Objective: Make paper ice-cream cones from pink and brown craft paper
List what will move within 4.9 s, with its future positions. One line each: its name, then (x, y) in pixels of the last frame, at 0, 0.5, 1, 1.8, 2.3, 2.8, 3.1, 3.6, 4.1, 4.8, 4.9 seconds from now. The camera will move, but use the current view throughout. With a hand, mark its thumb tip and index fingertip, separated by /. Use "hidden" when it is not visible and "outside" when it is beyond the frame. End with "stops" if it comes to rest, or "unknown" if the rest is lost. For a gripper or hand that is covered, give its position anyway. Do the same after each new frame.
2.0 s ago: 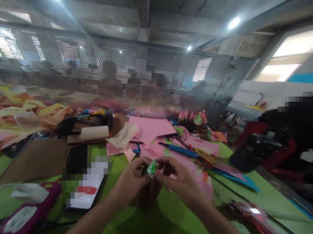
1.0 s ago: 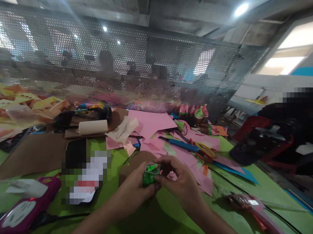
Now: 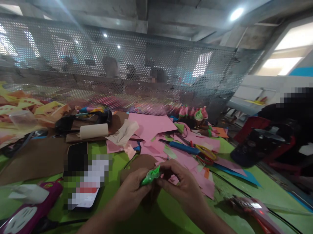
small plastic bag of green clay: (151, 175) (153, 173) (154, 177) (154, 174) (154, 173) (153, 173) (153, 172) (145, 164) (139, 165) (132, 167) (132, 167)
piece of green clay: hidden hidden hidden hidden hidden (158, 174) (158, 172) (168, 167) (168, 169) (162, 178) hidden
left hand: (156, 181)/(154, 190) (156, 176)/(158, 181) (150, 180)/(149, 190) (148, 178)/(151, 181) (157, 179)/(156, 179) (154, 174)/(154, 183) (152, 171)/(152, 181) (142, 164)/(149, 166) (145, 168)/(149, 156) (169, 181)/(171, 174) (164, 174)/(166, 169)
right hand: (157, 177)/(157, 172) (158, 177)/(157, 166) (156, 179)/(154, 174) (157, 177)/(154, 175) (160, 173)/(157, 174) (160, 170)/(158, 169) (160, 167)/(160, 165) (172, 163)/(169, 159) (171, 168)/(171, 164) (165, 182)/(163, 176) (162, 186)/(161, 171)

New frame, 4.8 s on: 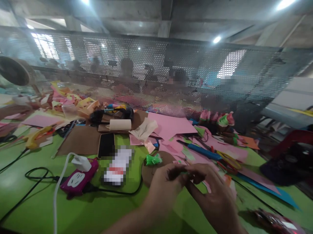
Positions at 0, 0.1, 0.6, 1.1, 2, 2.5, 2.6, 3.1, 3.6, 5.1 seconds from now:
piece of green clay: (185, 173) hidden hidden hidden hidden hidden hidden hidden (175, 195) (173, 196)
left hand: (193, 175)/(194, 170) (187, 169)/(189, 166) (179, 156)/(181, 160) (162, 148)/(163, 162) (180, 177)/(182, 156) unknown
right hand: (187, 177)/(185, 171) (184, 180)/(183, 167) (202, 174)/(189, 160) (205, 173)/(196, 162) (205, 212)/(196, 153) unknown

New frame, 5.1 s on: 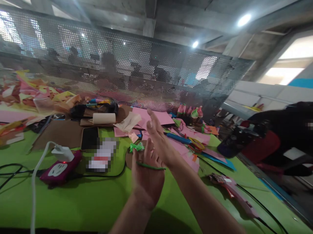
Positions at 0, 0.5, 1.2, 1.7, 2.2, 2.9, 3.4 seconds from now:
piece of green clay: (151, 167) (148, 167) (144, 166) (148, 164) (143, 157) (175, 153) (173, 154)
pink and brown paper ice-cream cone: hidden hidden hidden hidden hidden (158, 156) (151, 150)
left hand: (138, 146)/(152, 136) (141, 148)/(149, 134) (144, 148)/(155, 136) (147, 149)/(158, 138) (145, 144)/(161, 144) (157, 160)/(150, 160) (153, 156)/(149, 151)
right hand: (146, 124)/(147, 109) (135, 152)/(139, 129) (133, 150)/(137, 129) (141, 136)/(144, 119) (149, 161)/(146, 157) (174, 147)/(172, 147) (173, 150)/(171, 152)

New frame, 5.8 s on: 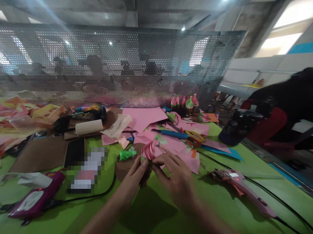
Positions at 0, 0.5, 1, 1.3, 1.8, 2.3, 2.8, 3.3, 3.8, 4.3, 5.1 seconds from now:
left hand: (148, 159)/(149, 161) (151, 161)/(152, 160) (149, 160)/(150, 163) (148, 160)/(148, 169) (149, 160)/(145, 169) (149, 162)/(149, 161) (148, 160)/(150, 156) (147, 159)/(149, 157) (148, 160)/(149, 159) (144, 154)/(153, 165) (147, 158)/(152, 158)

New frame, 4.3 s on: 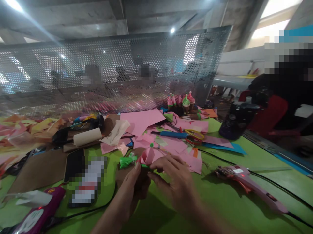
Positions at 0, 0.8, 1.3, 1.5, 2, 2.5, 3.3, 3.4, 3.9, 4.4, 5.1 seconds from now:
piece of green clay: (144, 166) (145, 169) (145, 169) (146, 169) (144, 170) (145, 170) (140, 169) (141, 169) (145, 172) stops
left hand: (141, 159)/(153, 169) (145, 163)/(151, 163) (144, 163)/(150, 165) (142, 162)/(151, 167) (142, 164)/(148, 175) (141, 162)/(152, 165) (135, 159)/(145, 176) (136, 160)/(144, 177) (141, 164)/(148, 181) (138, 162)/(147, 177) (140, 165)/(146, 178)

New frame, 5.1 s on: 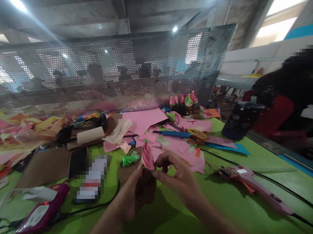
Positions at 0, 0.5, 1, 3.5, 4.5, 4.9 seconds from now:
piece of green clay: (148, 170) (149, 165) (149, 166) (150, 165) (149, 163) (150, 161)
right hand: (153, 170)/(158, 166) (155, 167)/(161, 168) (155, 166)/(160, 166) (153, 167)/(159, 164) (166, 154)/(164, 159) (159, 163)/(155, 163)

